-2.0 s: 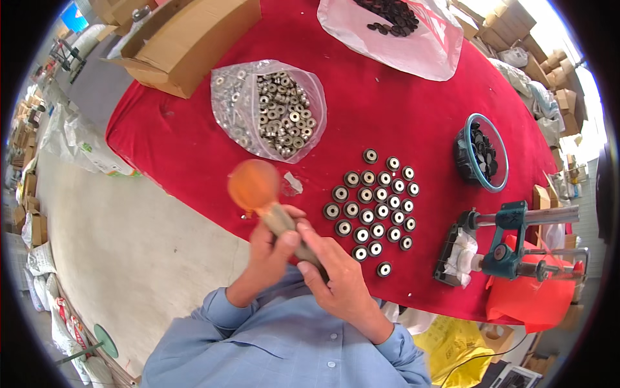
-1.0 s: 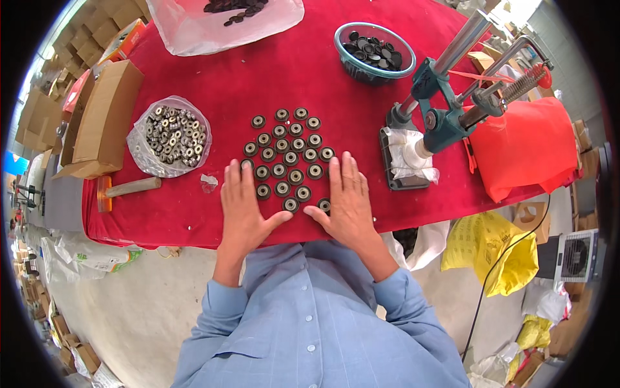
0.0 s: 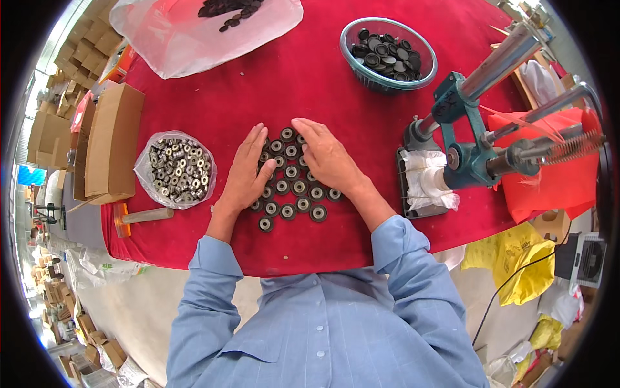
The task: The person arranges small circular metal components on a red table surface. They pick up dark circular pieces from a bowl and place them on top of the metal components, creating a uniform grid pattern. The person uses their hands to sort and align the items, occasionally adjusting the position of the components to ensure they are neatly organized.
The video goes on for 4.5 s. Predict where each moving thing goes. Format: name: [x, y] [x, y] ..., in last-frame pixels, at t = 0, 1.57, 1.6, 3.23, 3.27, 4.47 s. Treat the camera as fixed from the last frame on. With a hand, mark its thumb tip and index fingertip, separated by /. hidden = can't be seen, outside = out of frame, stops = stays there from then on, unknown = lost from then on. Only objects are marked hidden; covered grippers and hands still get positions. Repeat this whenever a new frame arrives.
left hand: [272, 162]/[264, 129] [286, 234]/[275, 222] [289, 236]/[278, 223] [277, 214]/[249, 184] [280, 216]/[248, 180] [281, 221]/[259, 187]
right hand: [306, 148]/[295, 123] [327, 147]/[323, 134] [327, 147]/[322, 135] [348, 155]/[350, 128] [347, 170]/[350, 140] [328, 219]/[333, 186]

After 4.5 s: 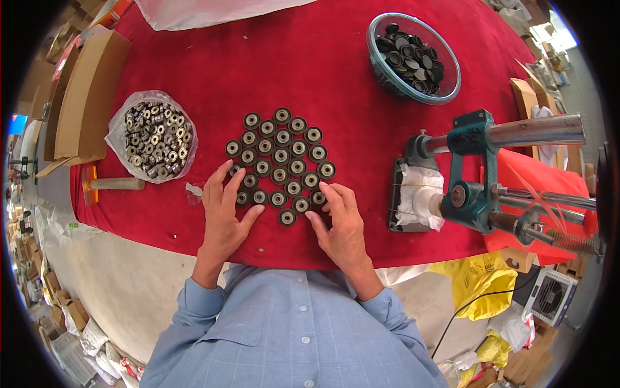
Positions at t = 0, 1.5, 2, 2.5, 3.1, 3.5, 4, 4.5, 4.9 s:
bunch of black wheels with metal bearings: [280, 163] [276, 175] stops
handful of black round caps: hidden [404, 55] [409, 56] [413, 52] [292, 111] [271, 149] [270, 149] [270, 164] [269, 160]
black round cap: hidden hidden hidden hidden hidden hidden hidden [319, 148] [359, 173]
left hand: [260, 208]/[242, 170] [373, 69]/[385, 37] [382, 79]/[409, 48] [401, 56]/[412, 44] [281, 126]/[284, 104] [269, 148]/[272, 130] [263, 143]/[271, 120] [251, 150]/[250, 137] [227, 203]/[223, 192]
right hand: [310, 214]/[322, 183] [405, 64]/[423, 47] [387, 76]/[417, 52] [412, 55]/[422, 43] [293, 120]/[301, 98] [282, 156]/[286, 128] [279, 152]/[280, 126] [316, 151]/[308, 130] [351, 167]/[348, 155]

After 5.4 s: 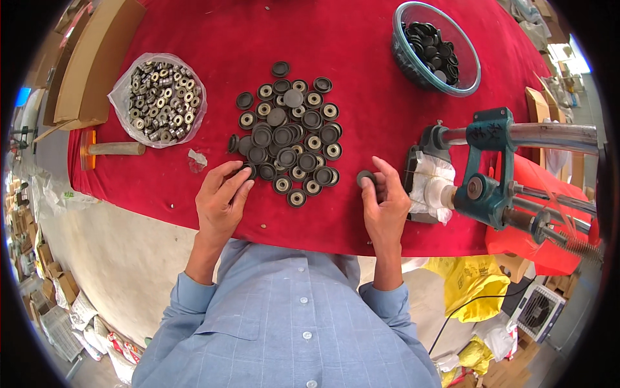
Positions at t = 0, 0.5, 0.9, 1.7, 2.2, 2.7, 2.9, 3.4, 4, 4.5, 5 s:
black round cap: [366, 179] [352, 192] [305, 196] [295, 197] [295, 205] stops
black round cap: hidden hidden [269, 170] [269, 170] [266, 171] [266, 174] [273, 182] [279, 183] [285, 184] [285, 185] [286, 190]
black round cap: [323, 176] [323, 176] [323, 176] [323, 176] [324, 176] [349, 173] [330, 172] [329, 181] stops
black round cap: hidden hidden hidden hidden [308, 161] [308, 161] [308, 161] [308, 161] [308, 161] [309, 163] [310, 184]
left hand: [246, 180]/[246, 168] [241, 176]/[240, 166] [252, 190]/[256, 175] [252, 190]/[259, 177] [259, 180]/[260, 158] [264, 180]/[262, 169] [271, 189]/[274, 171] [271, 193]/[278, 179] [274, 196]/[285, 183] [273, 202]/[285, 187] [270, 193]/[279, 181]
right hand: [365, 183]/[369, 165] [347, 201]/[355, 180] [302, 210]/[306, 194] [301, 220]/[297, 199] [322, 184]/[331, 163] [346, 174]/[350, 165] [334, 181]/[334, 173] [330, 204]/[329, 187] [335, 196]/[334, 179] [306, 171]/[310, 152] [314, 195]/[311, 186]

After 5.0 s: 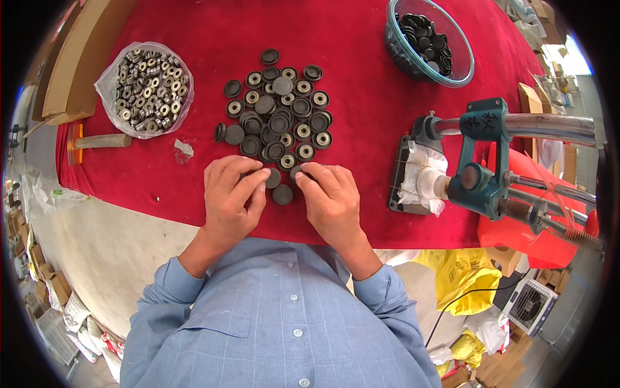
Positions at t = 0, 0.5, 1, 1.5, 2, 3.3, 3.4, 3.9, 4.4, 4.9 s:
black round cap: [298, 174] [299, 186] stops
black round cap: hidden [266, 152] [253, 146] [266, 150] [270, 154] [272, 164] [271, 163] [268, 159] stops
black round cap: hidden [318, 122] [318, 122] [318, 122] [333, 130] [320, 139] stops
left hand: [257, 184]/[267, 170] [274, 158]/[270, 141] [250, 157]/[252, 140] [263, 167]/[271, 151] [261, 178]/[270, 153] [263, 191]/[268, 158] [262, 191]/[267, 158] [259, 187]/[263, 153] [263, 192]/[270, 161] [263, 186]/[270, 159]
right hand: [303, 186]/[300, 176] [306, 201]/[300, 182] [309, 212]/[302, 192] [324, 137]/[332, 114] [331, 138]/[337, 121] [327, 158]/[324, 144] [324, 158]/[322, 144] [334, 156]/[326, 138] [301, 152]/[298, 140] [283, 145]/[285, 129]

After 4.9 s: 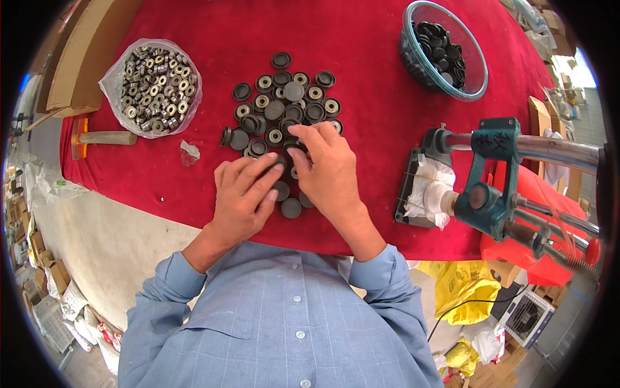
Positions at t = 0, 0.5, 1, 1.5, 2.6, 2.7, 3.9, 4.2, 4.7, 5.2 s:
black round cap: [294, 145] [316, 158] [313, 159] [313, 160] hidden hidden [312, 162] stops
black round cap: hidden [245, 146] [244, 147] [244, 151] [250, 156] stops
black round cap: hidden [293, 131] [293, 131] [293, 131] [306, 150] [303, 165] [296, 173] stops
black round cap: hidden hidden hidden hidden [223, 141] [223, 141] [223, 141] [224, 138] [217, 140] [238, 138]
left hand: [270, 191]/[278, 165] [254, 152]/[250, 124] [256, 153]/[246, 135] [257, 154]/[247, 139] [250, 181]/[252, 162] [249, 180]/[255, 162] [251, 180]/[255, 162] [234, 167]/[232, 146] [219, 147]/[216, 131] [277, 143]/[279, 131]
right hand: [292, 151]/[294, 135] [318, 171]/[315, 160] [317, 178]/[312, 161] [320, 188]/[314, 166] [303, 159]/[305, 142] [305, 173]/[303, 164] [301, 189]/[296, 173] [304, 202]/[298, 180] [313, 167]/[305, 147] [318, 129]/[319, 108]

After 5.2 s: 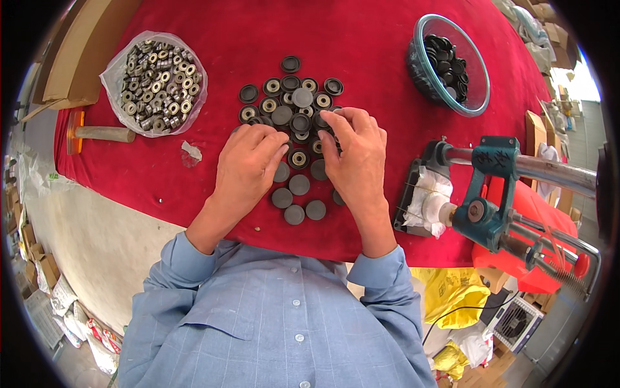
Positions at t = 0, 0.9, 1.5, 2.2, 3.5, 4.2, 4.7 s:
black round cap: [242, 141] [282, 140] stops
black round cap: [325, 120] [326, 127] [320, 142] [320, 148] hidden hidden hidden
black round cap: hidden [231, 133] [231, 133] [236, 136] [245, 135] hidden hidden
left hand: [280, 148]/[284, 137] [274, 173]/[282, 142] [278, 174]/[283, 144] [241, 145]/[239, 120] [234, 156]/[245, 137] [253, 147]/[258, 130] [258, 143]/[266, 129]
right hand: [323, 136]/[325, 115] [321, 134]/[328, 116] [324, 157]/[317, 145] [331, 175]/[320, 151] [302, 140]/[299, 129] [279, 154]/[280, 136] [286, 163]/[284, 138]

